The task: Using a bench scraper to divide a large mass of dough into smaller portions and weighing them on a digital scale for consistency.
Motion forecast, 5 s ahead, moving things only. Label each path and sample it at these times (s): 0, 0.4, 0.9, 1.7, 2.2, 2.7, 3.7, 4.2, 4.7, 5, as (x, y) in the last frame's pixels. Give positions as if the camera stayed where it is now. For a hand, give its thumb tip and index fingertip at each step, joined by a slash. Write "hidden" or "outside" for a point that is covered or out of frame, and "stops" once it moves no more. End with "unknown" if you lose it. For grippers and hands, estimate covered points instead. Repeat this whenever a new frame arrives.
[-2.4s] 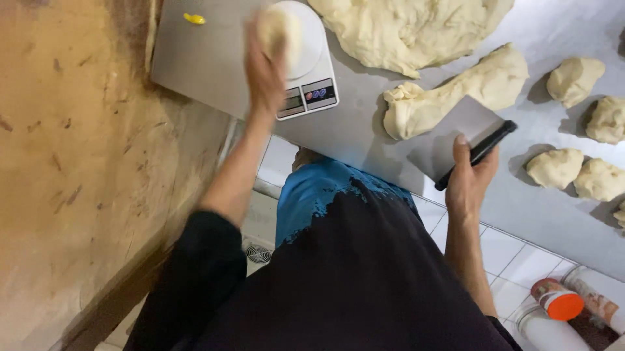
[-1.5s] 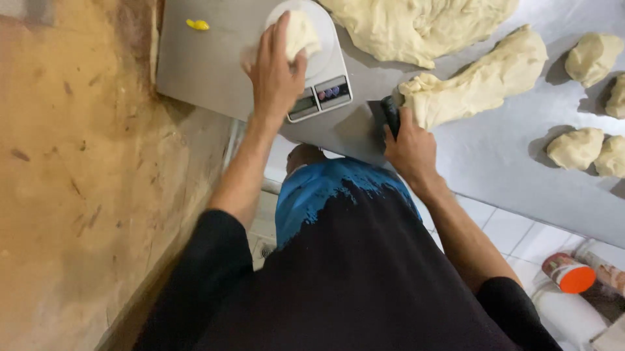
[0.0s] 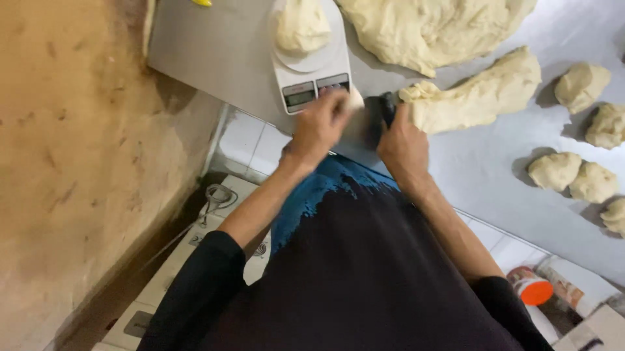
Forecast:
metal bench scraper with black handle: (379, 117) (424, 127) (499, 107) (464, 91) (464, 91) (464, 91) (504, 109) (512, 112) (391, 119) (395, 114)
long strip of dough: (474, 96) (474, 96) (474, 96) (474, 96) (474, 96) (474, 96) (495, 120) (470, 139) (469, 114) (483, 105)
dough portion: (302, 25) (302, 25) (302, 25) (299, 6) outside (408, 87) hidden hidden hidden hidden
left hand: (346, 104)/(341, 92) (345, 79)/(333, 39) (390, 129)/(390, 118) (317, 21)/outside (328, 15)/outside (452, 113)/(465, 54) (433, 151)/(444, 124) (406, 157)/(423, 143) (370, 155)/(377, 143) (340, 121)/(337, 106)
right hand: (381, 122)/(398, 109) (424, 126)/(441, 117) (497, 108)/(509, 99) (325, 19)/(323, 17) (441, 24)/outside (467, 91)/(440, 71) (513, 135)/(520, 124) (514, 115)/(505, 112) (392, 141)/(404, 128) (398, 129)/(413, 121)

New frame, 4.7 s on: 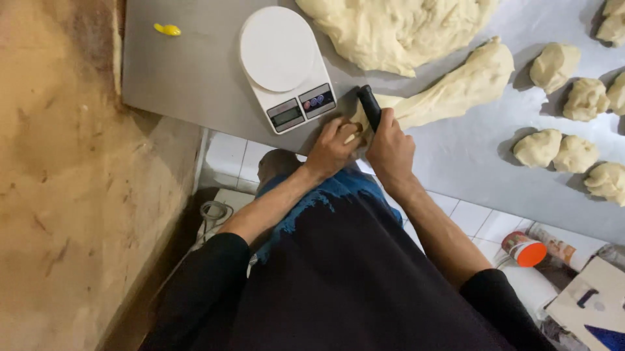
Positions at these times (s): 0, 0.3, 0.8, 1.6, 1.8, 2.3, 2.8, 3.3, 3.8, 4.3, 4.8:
metal bench scraper with black handle: (369, 109) (372, 103) (461, 116) (475, 90) (426, 126) (359, 134) (411, 155) (465, 107) (398, 145) (408, 164) (446, 81)
long strip of dough: (444, 93) (456, 82) (456, 82) (445, 102) (459, 90) (448, 96) (472, 94) (472, 85) (463, 97) (463, 83) (463, 83)
dough portion: hidden (321, 109) (298, 61) (298, 61) (298, 61) (298, 61) (298, 61) (298, 61) (298, 61) (298, 61) (278, 32)
left hand: (355, 148)/(360, 135) (319, 121)/(313, 108) (385, 108)/(364, 78) (375, 137)/(373, 121) (369, 134)/(364, 123) (351, 135)/(348, 130) (302, 51)/(307, 31) (403, 128)/(406, 113) (374, 139)/(369, 130) (334, 106)/(332, 97) (282, 26)/(273, 13)
right hand: (374, 131)/(383, 116) (377, 118)/(391, 108) (456, 117)/(467, 108) (472, 90)/(486, 91) (422, 131)/(440, 121) (374, 145)/(379, 134) (407, 158)/(423, 154) (459, 107)/(460, 101) (403, 151)/(416, 142) (407, 170)/(421, 163) (454, 91)/(495, 71)

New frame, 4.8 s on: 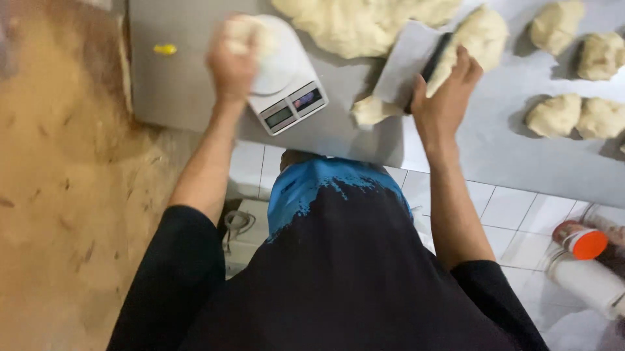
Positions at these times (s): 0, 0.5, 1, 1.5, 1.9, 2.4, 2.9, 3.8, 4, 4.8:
metal bench scraper with black handle: (412, 66) (456, 69) (452, 90) (470, 95) (457, 105) (434, 98) (507, 113) (542, 117) (475, 125) (381, 118)
long strip of dough: (459, 59) (459, 59) (450, 78) (469, 79) (470, 81) (472, 73) (542, 70) (468, 99) (451, 84) (451, 84)
dough portion: (246, 37) (531, 133) hidden hidden hidden hidden hidden hidden hidden hidden
dough portion: hidden hidden hidden hidden hidden (394, 103) (293, 50) (291, 60) stops
left hand: (249, 31)/(240, 20) (452, 129)/(449, 93) (401, 136)/(381, 106) (409, 144)/(394, 115) (380, 142)/(383, 122) (397, 131)/(387, 107) (310, 59)/(300, 40) (438, 122)/(423, 101) (393, 126)/(383, 105) (359, 119)/(346, 90)
right hand: (423, 76)/(460, 51) (569, 127)/(541, 106) (427, 112)/(443, 105) (464, 92)/(450, 109) (459, 121)/(470, 104) (418, 112)/(434, 100) (471, 118)/(487, 103) (534, 104)/(544, 94) (468, 119)/(488, 101) (381, 128)/(399, 119)

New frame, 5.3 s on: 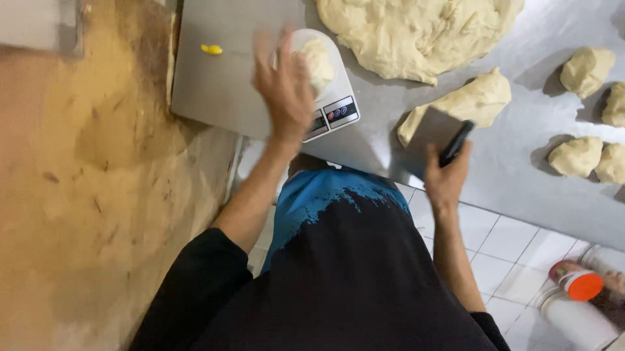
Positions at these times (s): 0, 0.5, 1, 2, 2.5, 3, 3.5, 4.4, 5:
metal bench scraper with black handle: (437, 142) (486, 140) (464, 158) (419, 179) (385, 159) (392, 158) (478, 122) stops
long strip of dough: (459, 105) (459, 105) (456, 119) (456, 117) (456, 117) (456, 117) (456, 117) (456, 117) (466, 123)
dough portion: (314, 64) (314, 64) (314, 64) (314, 64) (314, 64) (314, 64) (314, 64) (324, 77) outside
left hand: (321, 78)/(313, 47) (455, 166)/(455, 159) (404, 158)/(404, 150) (369, 166)/(368, 157) (366, 160)/(365, 149) (331, 87)/(326, 77) (365, 76)/(357, 32) (428, 106)/(418, 64) (435, 166)/(441, 124)
right hand: (431, 145)/(450, 139) (477, 138)/(487, 130) (458, 160)/(474, 145) (417, 183)/(431, 176) (389, 169)/(401, 153) (395, 168)/(408, 154) (515, 130)/(552, 108) (505, 165)/(498, 152) outside

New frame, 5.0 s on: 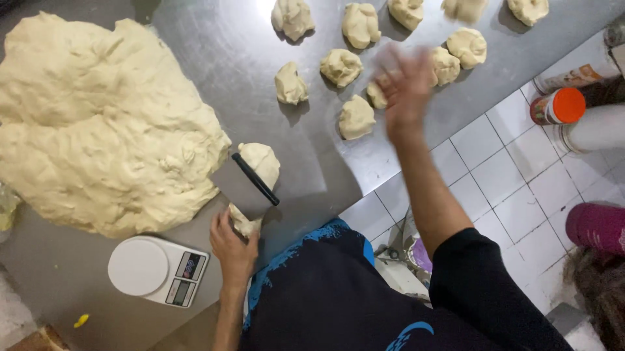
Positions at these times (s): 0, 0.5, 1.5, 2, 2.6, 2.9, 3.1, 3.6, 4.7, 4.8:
metal bench scraper with black handle: (244, 184) (236, 175) (237, 193) (270, 147) (242, 201) (236, 203) (226, 196) (258, 196) (255, 178) (241, 213)
long strip of dough: (254, 175) (258, 157) (253, 156) (256, 155) (257, 155) (257, 158) (260, 148) (260, 148) (250, 173) (242, 178)
left hand: (257, 226)/(227, 206) (265, 213)/(235, 200) (171, 247)/(130, 258) (252, 167)/(241, 170) (247, 207)/(242, 209) (243, 212)/(239, 216) (242, 212)/(237, 216) (136, 238)/(102, 250) (247, 203)/(242, 198) (236, 214)/(234, 210)
right hand: (401, 69)/(385, 58) (242, 186)/(260, 146) (251, 188)/(250, 173) (277, 140)/(279, 127) (261, 195)/(259, 177) (257, 200)/(254, 185) (249, 196)/(245, 182) (272, 192)/(273, 178) (269, 177)/(271, 162) (257, 205)/(258, 189)

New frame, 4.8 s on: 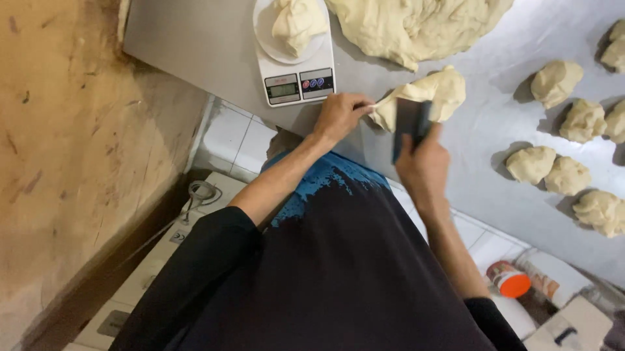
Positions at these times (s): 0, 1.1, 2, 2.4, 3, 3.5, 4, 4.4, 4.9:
metal bench scraper with black handle: (411, 127) (409, 154) (443, 130) (452, 138) (462, 156) (472, 179) (446, 109) (420, 114) (450, 138)
long strip of dough: (425, 98) (439, 85) (439, 85) (439, 85) (439, 85) (461, 109) (430, 109) (421, 106) (463, 96)
dough portion: (299, 22) (299, 22) (299, 22) outside (578, 51) hidden hidden hidden hidden
left hand: (373, 109)/(373, 104) (304, 19)/outside unknown
right hand: (409, 133)/(431, 126) (406, 158)/(422, 154) (443, 127)/(448, 128) (453, 137)/(456, 138) (470, 154)/(472, 152) (480, 180)/(478, 177) (444, 123)/(463, 112) (426, 130)/(436, 117) (447, 143)/(466, 140)

